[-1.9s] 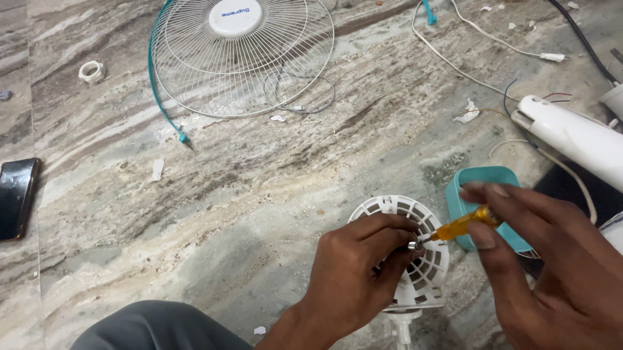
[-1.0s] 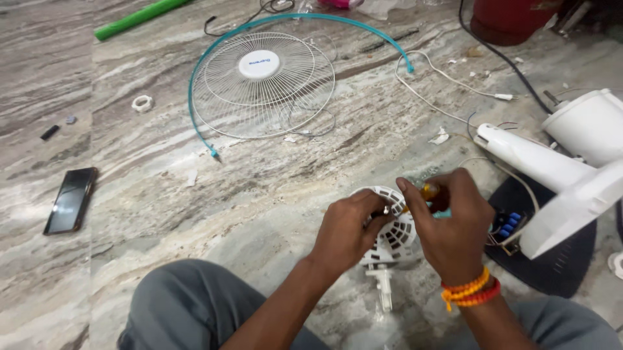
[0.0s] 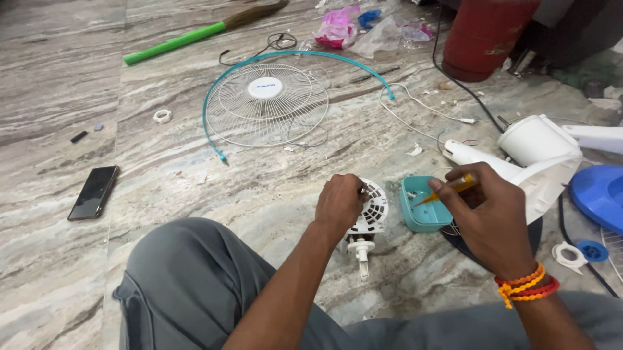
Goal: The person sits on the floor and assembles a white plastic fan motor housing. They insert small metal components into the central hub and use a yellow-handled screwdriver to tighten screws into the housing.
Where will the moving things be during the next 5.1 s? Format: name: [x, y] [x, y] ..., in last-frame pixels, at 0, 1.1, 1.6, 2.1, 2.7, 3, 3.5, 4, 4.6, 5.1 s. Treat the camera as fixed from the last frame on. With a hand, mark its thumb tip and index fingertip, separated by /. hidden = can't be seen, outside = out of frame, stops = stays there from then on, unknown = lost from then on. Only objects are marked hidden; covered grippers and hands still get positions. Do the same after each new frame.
yellow-handled screwdriver: [448, 191] [389, 231] [389, 231] [389, 231] [389, 231] [389, 231] [389, 231] [389, 231] [389, 231] [399, 223]
white fan motor housing: [361, 211] [346, 212] [365, 203] [365, 203] [365, 203] [365, 203] [365, 203] [365, 203] [365, 203] [371, 201]
left hand: [365, 198]/[362, 192] [357, 195]/[355, 193] [295, 182]/[299, 186] [318, 173]/[322, 177] [320, 188]/[325, 194] [314, 187]/[321, 192] [316, 185]/[321, 191] [318, 191]/[323, 192] [324, 193]/[325, 186] [374, 189]/[373, 183]
right hand: [435, 186]/[449, 182] [402, 227]/[401, 214] [411, 208]/[405, 204] [419, 189]/[421, 185] [355, 179]/[357, 176] [347, 186]/[350, 181] [349, 192]/[351, 189] [347, 192]/[354, 187] [405, 216]/[407, 211] [398, 234]/[406, 231]

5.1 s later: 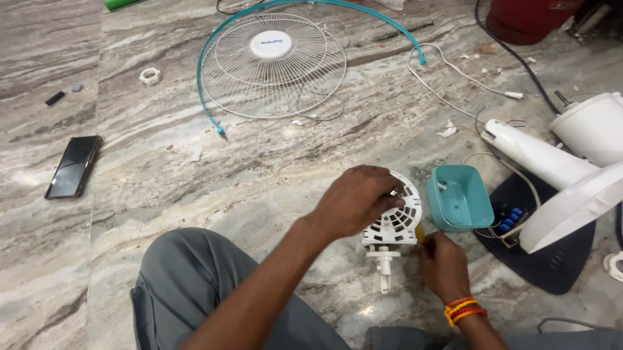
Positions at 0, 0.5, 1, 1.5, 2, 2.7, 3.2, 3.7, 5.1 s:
yellow-handled screwdriver: [421, 236] [440, 228] [406, 220] [416, 211] [412, 207] [428, 205] [399, 199] [389, 191] [383, 190]
white fan motor housing: [389, 211] [379, 211] [378, 215] [384, 223] [383, 218] stops
left hand: [398, 205]/[395, 195] [394, 203]/[394, 193] [389, 206]/[393, 195] [392, 209]/[397, 196] [392, 199]/[394, 198] [388, 196]/[392, 196] [384, 194]/[391, 191] stops
right hand: [417, 245]/[425, 241] [427, 234]/[438, 223] [367, 239]/[411, 212] [393, 247]/[399, 202] [390, 247]/[397, 198] [411, 215]/[417, 209] [387, 211]/[392, 202] [381, 206]/[393, 194] [381, 204]/[394, 169]

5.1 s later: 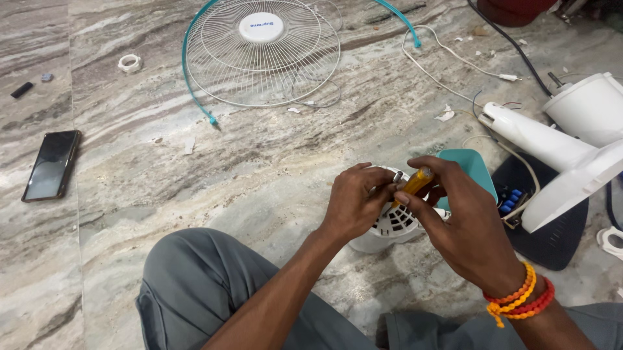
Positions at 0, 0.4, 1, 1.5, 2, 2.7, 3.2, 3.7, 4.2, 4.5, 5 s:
yellow-handled screwdriver: [412, 187] [412, 188] [410, 188] [408, 189] [405, 187] [396, 204] [401, 197] [398, 201] [397, 201] [403, 193] [395, 194]
right hand: [400, 199]/[413, 163] [401, 202]/[410, 165] [401, 201]/[410, 165] [399, 204]/[406, 166] [406, 193]/[406, 151] [394, 191]/[394, 166] [410, 187]/[411, 162] [406, 193]/[408, 169] [402, 190]/[409, 172] [412, 182]/[426, 166] [405, 189]/[391, 160]

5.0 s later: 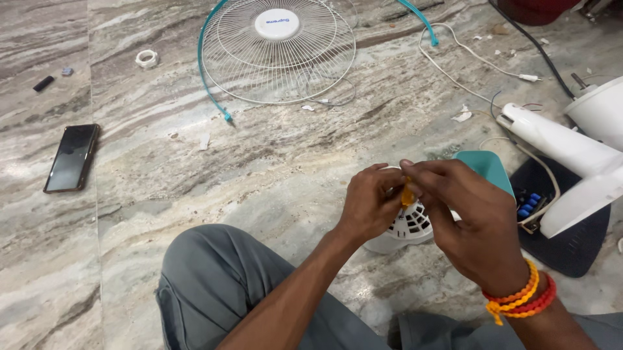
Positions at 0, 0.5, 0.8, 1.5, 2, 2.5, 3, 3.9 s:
yellow-handled screwdriver: [409, 193] [412, 196] [415, 190] [423, 196] [419, 191] [423, 189] [416, 191] [424, 187]
left hand: [402, 188]/[413, 185] [408, 185]/[413, 181] [408, 186]/[415, 180] [409, 187]/[413, 179] [410, 185]/[414, 185] [411, 185]/[417, 178] [413, 187]/[414, 183] [417, 183]/[421, 176]
right hand: [419, 189]/[406, 160] [420, 196]/[421, 170] [417, 196]/[414, 164] [411, 198]/[421, 162] [415, 185]/[429, 160] [424, 189]/[427, 150] [414, 189]/[427, 163] [422, 182]/[433, 155]

